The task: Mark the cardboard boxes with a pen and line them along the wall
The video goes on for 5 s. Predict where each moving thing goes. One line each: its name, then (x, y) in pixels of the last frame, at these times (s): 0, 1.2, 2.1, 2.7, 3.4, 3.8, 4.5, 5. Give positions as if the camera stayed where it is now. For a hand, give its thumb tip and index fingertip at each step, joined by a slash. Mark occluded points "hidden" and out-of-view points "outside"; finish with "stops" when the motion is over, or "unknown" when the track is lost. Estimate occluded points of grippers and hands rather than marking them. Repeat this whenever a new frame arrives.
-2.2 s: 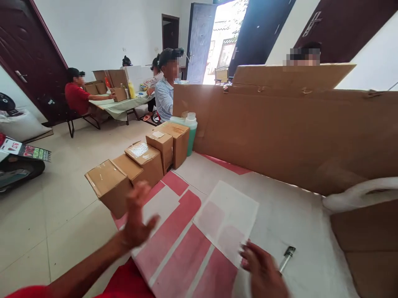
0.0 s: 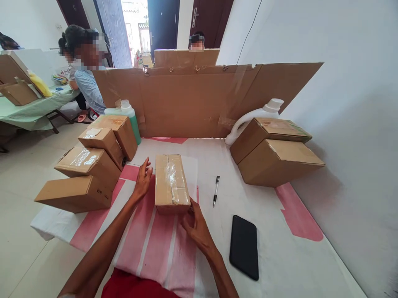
taped cardboard box with scribbled corner: (172, 184) (180, 184) (166, 216) (171, 210) (168, 211) (169, 212) (172, 217) (169, 216)
black and clear pen: (216, 190) (216, 190) (216, 190) (218, 187) (204, 179) (213, 184) (222, 191) (225, 195)
black smartphone: (244, 247) (244, 247) (244, 247) (244, 247) (244, 247) (244, 247) (244, 247) (240, 233)
left hand: (151, 167)/(150, 160) (164, 192)/(160, 182) (173, 183)/(165, 177) (171, 191)/(164, 173) (172, 193)/(166, 174) stops
right hand: (181, 216)/(187, 195) (206, 182)/(201, 179) (184, 188)/(188, 172) (211, 186)/(216, 190) (200, 180)/(199, 183) (209, 188)/(206, 192) unknown

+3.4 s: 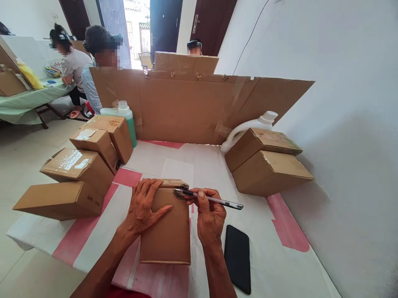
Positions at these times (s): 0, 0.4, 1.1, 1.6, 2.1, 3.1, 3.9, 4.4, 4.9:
taped cardboard box with scribbled corner: (165, 223) (166, 222) (161, 222) (163, 224) (164, 226) (157, 226) (160, 215) (160, 210) (168, 232)
black and clear pen: (210, 199) (224, 207) (216, 205) stops
black smartphone: (238, 257) (238, 257) (238, 257) (234, 243) (225, 242) (191, 236) (196, 231) (198, 229) (197, 225)
left hand: (169, 202)/(163, 182) (169, 203)/(163, 183) (169, 203)/(164, 182) (168, 204)/(163, 184) (168, 211)/(165, 190) (165, 211)/(164, 192) (165, 194)/(160, 177) (148, 175)/(150, 168) (135, 205)/(143, 205)
right hand: (199, 191)/(197, 193) (208, 199)/(205, 203) unknown

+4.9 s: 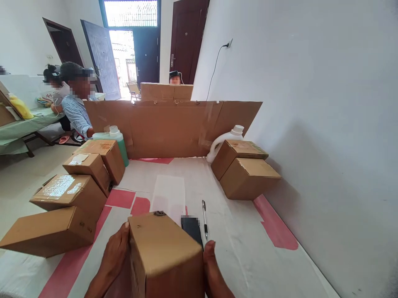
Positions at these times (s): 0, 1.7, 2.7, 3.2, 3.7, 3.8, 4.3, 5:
taped cardboard box with scribbled corner: (165, 255) hidden (266, 202) stops
slim cardboard box with circle mark: (49, 232) (49, 232) (141, 220) (152, 197) (161, 199) (166, 197) (155, 216) (160, 261)
left hand: (129, 225)/(136, 226) (264, 217)/(235, 194) (132, 276)/(119, 250) (159, 227)/(154, 202) (154, 195)/(157, 180) (154, 190)/(156, 177) (143, 199)/(145, 203) (152, 227)/(150, 213)

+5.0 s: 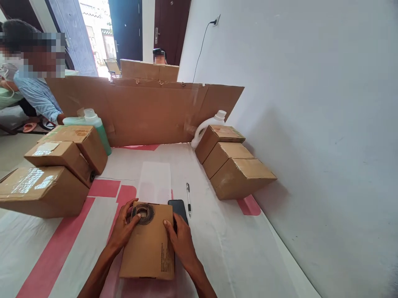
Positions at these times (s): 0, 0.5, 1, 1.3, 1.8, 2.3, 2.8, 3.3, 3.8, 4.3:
slim cardboard box with circle mark: (148, 241) (154, 240) (152, 246) (152, 245) (154, 237) (154, 238) (152, 237) (156, 236) stops
black and clear pen: (188, 199) (190, 198) (169, 207) (179, 204) (193, 183) (186, 193) stops
black smartphone: (178, 215) (178, 215) (178, 215) (178, 215) (178, 215) (179, 220) (188, 225) (150, 220) (148, 216) (153, 215)
left hand: (139, 212)/(137, 199) (147, 221)/(142, 201) (147, 226)/(142, 203) (147, 226)/(141, 202) (146, 222)/(139, 201) (146, 221)/(139, 201) (140, 221)/(135, 202) (148, 214)/(143, 195) unknown
right hand: (168, 217)/(165, 215) (187, 198)/(192, 203) (155, 210)/(155, 213) (166, 204)/(166, 209) (190, 187)/(192, 191) (182, 215)/(187, 214) (183, 221)/(182, 220) (164, 203)/(145, 211) (160, 203)/(142, 209) (161, 205)/(147, 204)

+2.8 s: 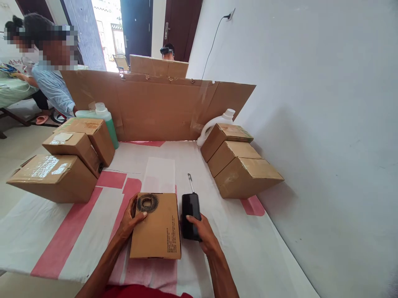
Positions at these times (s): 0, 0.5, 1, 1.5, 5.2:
black smartphone: (191, 217) (156, 207) (153, 203) (158, 204) (187, 213)
left hand: (145, 211)/(140, 194) (153, 205)/(148, 188) unknown
right hand: (186, 215)/(185, 214) (169, 195)/(151, 201) (165, 195)/(148, 199) (166, 197)/(152, 195) (149, 206)/(153, 193)

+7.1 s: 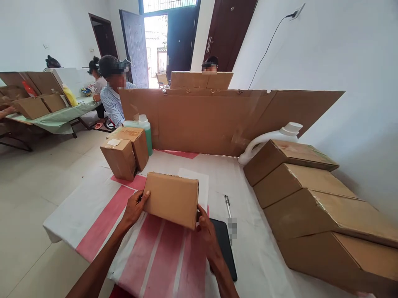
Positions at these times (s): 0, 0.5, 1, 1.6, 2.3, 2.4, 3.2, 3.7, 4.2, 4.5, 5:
taped cardboard box with torn corner: (172, 199) (177, 199) (158, 198) (178, 217) (176, 214) (179, 215) (180, 225) (180, 225) (178, 224) (179, 225) (179, 231)
black and clear pen: (229, 215) (229, 215) (229, 215) (229, 215) (248, 209) (270, 214) (233, 206) (258, 211) (235, 214) (234, 219) (234, 219)
left hand: (149, 192)/(151, 197) (151, 200)/(154, 198) (154, 187)/(151, 165) (177, 202)/(168, 176) (183, 205)/(174, 183) (184, 208)/(176, 184) (185, 216)/(180, 190) (185, 215)/(180, 190) (183, 212)/(176, 188) (184, 214)/(179, 190) (182, 219)/(177, 193)
right hand: (198, 215)/(196, 203) (207, 203)/(205, 195) (173, 216)/(176, 197) (206, 220)/(199, 204) (241, 205)/(241, 214) (246, 201)/(241, 205) (203, 198)/(201, 203) (228, 204)/(223, 210) (236, 221)/(236, 221) (223, 241)/(232, 244) (214, 241)/(213, 238)

